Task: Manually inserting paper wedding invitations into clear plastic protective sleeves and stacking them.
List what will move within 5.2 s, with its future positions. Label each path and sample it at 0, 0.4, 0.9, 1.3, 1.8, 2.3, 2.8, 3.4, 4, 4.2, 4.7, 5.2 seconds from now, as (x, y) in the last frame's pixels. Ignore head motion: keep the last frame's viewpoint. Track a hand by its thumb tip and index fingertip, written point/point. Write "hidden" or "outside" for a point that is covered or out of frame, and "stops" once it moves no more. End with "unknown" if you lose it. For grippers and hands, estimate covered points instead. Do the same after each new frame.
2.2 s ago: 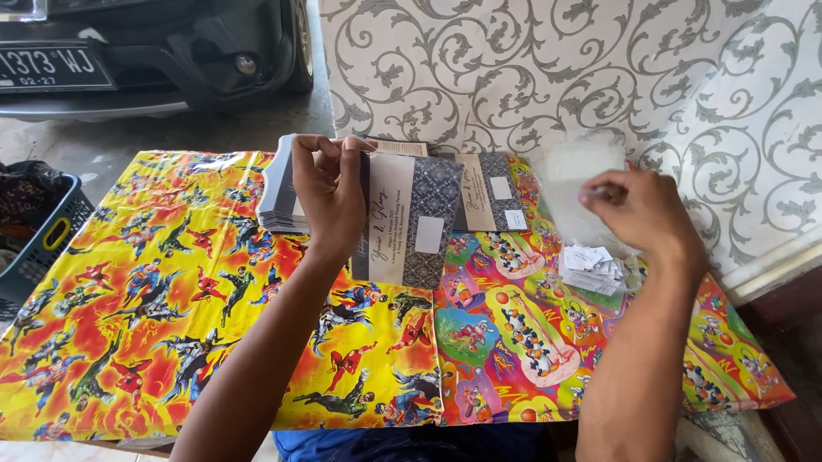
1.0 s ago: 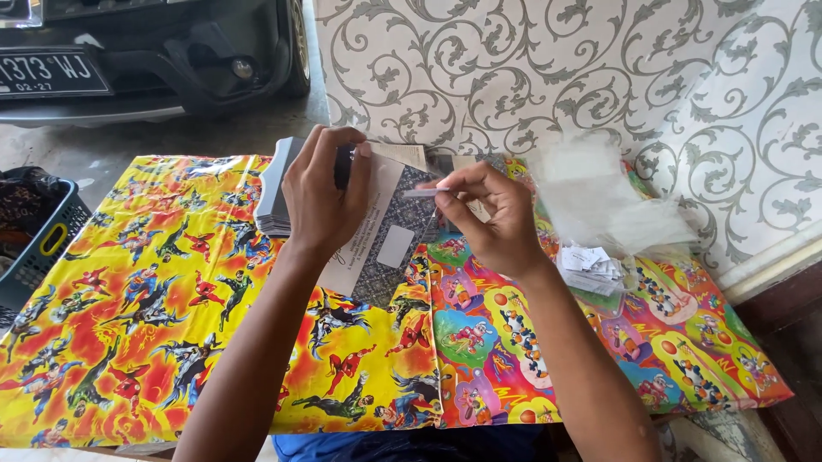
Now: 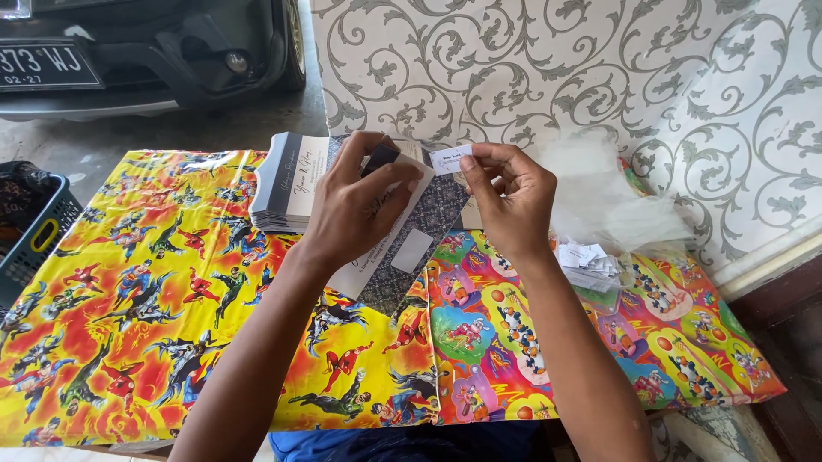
wedding invitation in clear plastic sleeve: (392, 234) (391, 235) (391, 233) (399, 228) (398, 227) (404, 206) (407, 213) (420, 254) (427, 303) (426, 308) stops
small white name label: (451, 159) (441, 185) (441, 187) (444, 182) (420, 246) (410, 254) (427, 267) (448, 308) (466, 344) (465, 350) stops
left hand: (408, 181)/(415, 178) (409, 176)/(413, 171) (402, 172)/(408, 165) (400, 168)/(405, 163) (395, 165)/(404, 160) (400, 163)/(409, 156) (393, 157)/(400, 150) (398, 183)/(384, 141) (375, 248)/(382, 229) (383, 256)/(384, 234) (386, 258)/(381, 244) (376, 251)/(386, 242)
right hand: (465, 164)/(469, 153) (452, 168)/(451, 164) (454, 172)/(448, 162) (457, 171)/(453, 155) (459, 173)/(457, 149) (457, 175)/(474, 120) (457, 175)/(460, 150) (451, 190)/(449, 175) (436, 227)/(432, 223) (435, 236)/(433, 233) (436, 246)/(435, 243) (434, 243)/(432, 241)

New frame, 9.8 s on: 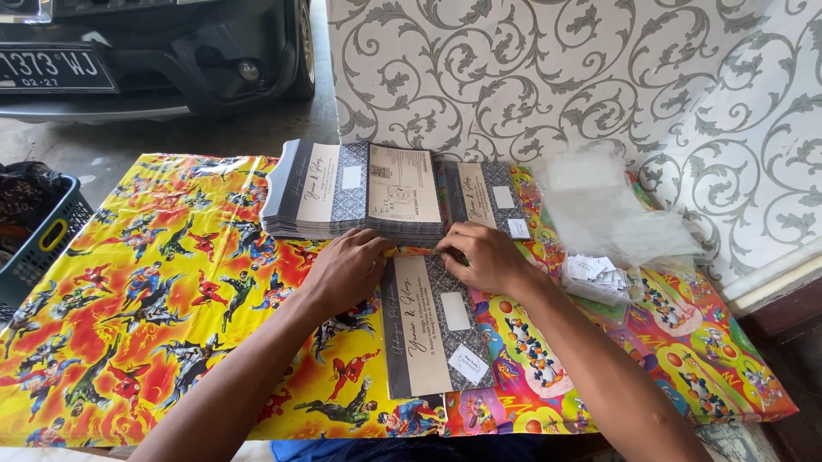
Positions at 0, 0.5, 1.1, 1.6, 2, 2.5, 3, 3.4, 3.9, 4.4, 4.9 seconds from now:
wedding invitation in clear plastic sleeve: (434, 323) (433, 323) (433, 323) (434, 324) (434, 325) (435, 326) (435, 327) (435, 327) (434, 332) (435, 333) (468, 334)
small white name label: (469, 364) (468, 364) (469, 365) (469, 364) (470, 365) (473, 363) (475, 364) (474, 365) (472, 371) (474, 373) (520, 356)
left hand: (383, 259)/(390, 248) (389, 262)/(391, 251) (389, 262)/(390, 262) (384, 264)/(387, 260) (384, 263)/(387, 265) (383, 266)/(388, 270) (383, 269)/(389, 271) (379, 272)/(388, 274) (365, 276)/(377, 277) (360, 291)/(372, 292) (388, 295)/(400, 293)
right hand: (444, 258)/(442, 252) (447, 256)/(441, 254) (450, 254)/(443, 251) (449, 260)/(445, 252) (451, 259)/(443, 256) (448, 259)/(444, 259) (450, 259)/(443, 263) (451, 258)/(443, 267) (463, 268)/(449, 276) (472, 280)/(455, 285) (447, 258)/(445, 250)

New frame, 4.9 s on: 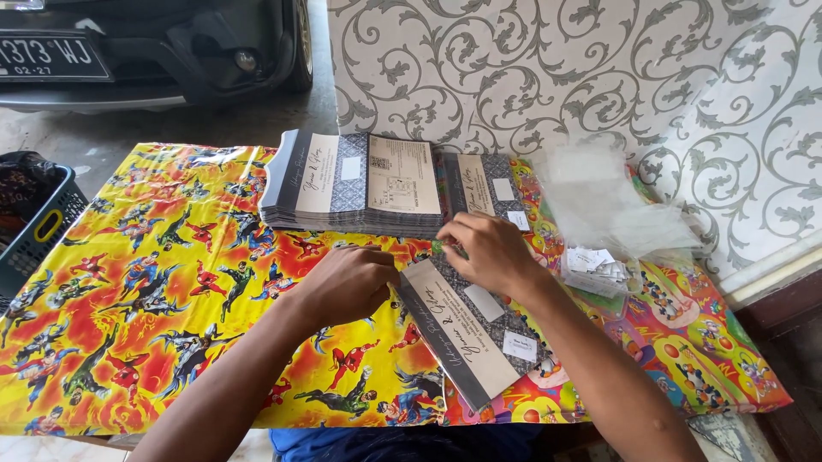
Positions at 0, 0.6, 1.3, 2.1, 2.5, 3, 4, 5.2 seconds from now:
right hand: (447, 249)/(445, 241) (401, 274)/(425, 277) (402, 278)/(427, 277) (411, 269)/(438, 267) (433, 254)/(462, 256) (455, 245)/(482, 246) (468, 244)/(486, 252) (426, 258)/(452, 274)

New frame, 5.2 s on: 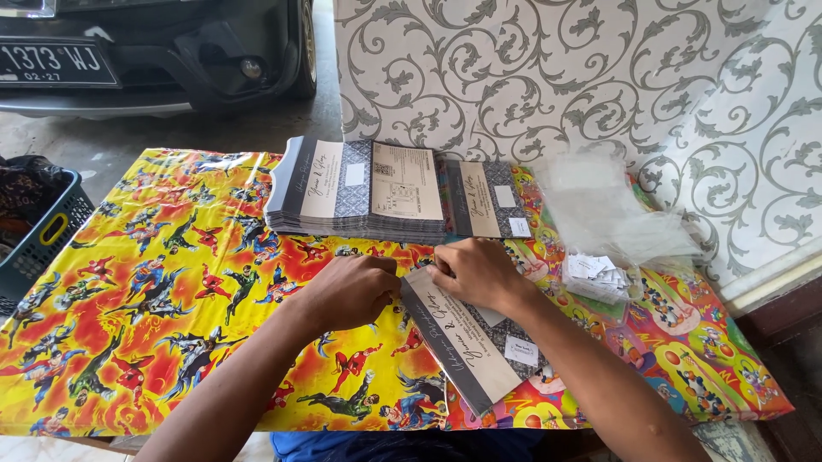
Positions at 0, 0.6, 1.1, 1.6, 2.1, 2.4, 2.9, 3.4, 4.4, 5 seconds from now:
left hand: (388, 295)/(400, 295) (385, 293)/(400, 292) (388, 295)/(400, 295) (390, 297)/(400, 296) (390, 296)/(400, 296) (390, 296)/(400, 296) (390, 298)/(401, 297) (387, 298)/(399, 295) (391, 293)/(397, 295) (415, 309)/(404, 269)
right hand: (429, 263)/(454, 279) (409, 280)/(433, 286) (404, 286)/(431, 289) (436, 260)/(466, 274) (469, 252)/(497, 267) (468, 251)/(492, 266) (437, 268)/(459, 282) (398, 284)/(426, 295) (466, 251)/(496, 254) (432, 277)/(459, 258)

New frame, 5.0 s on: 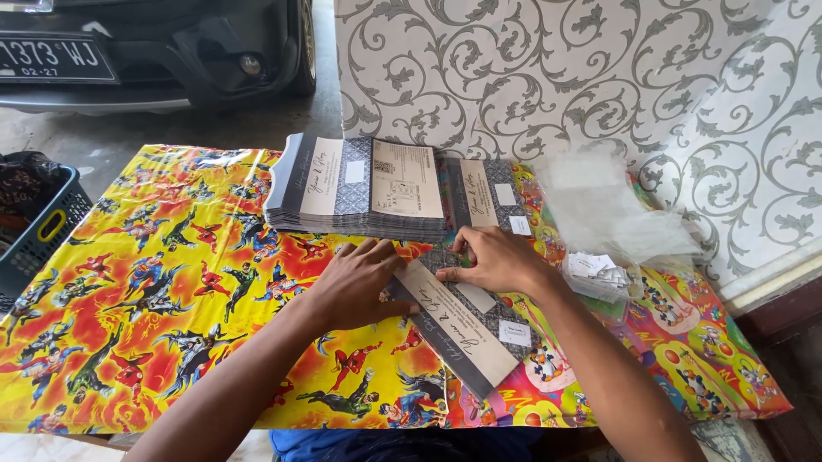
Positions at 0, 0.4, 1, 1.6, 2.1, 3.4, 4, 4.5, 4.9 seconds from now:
wedding invitation in clear plastic sleeve: (460, 317) (458, 316) (454, 313) (438, 303) (424, 228) (421, 216) (418, 229) (420, 212) (456, 188)
small white name label: (514, 334) (510, 333) (506, 330) (474, 354) hidden (361, 239) (373, 251) (390, 242) (450, 250)
left hand: (415, 306)/(404, 267) (420, 296)/(408, 253) (401, 294)/(406, 248) (396, 266)/(400, 213) (381, 228)/(388, 212) (343, 199)/(344, 188) (353, 203)/(341, 186) (368, 220)/(364, 197) (389, 244)/(386, 228)
right hand: (432, 274)/(459, 256) (432, 272)/(453, 250) (430, 268)/(450, 243) (438, 249)/(432, 225) (479, 203)/(481, 196) (462, 224)/(453, 209) (459, 241)/(449, 235) (467, 220)/(462, 201) (478, 198)/(480, 202)

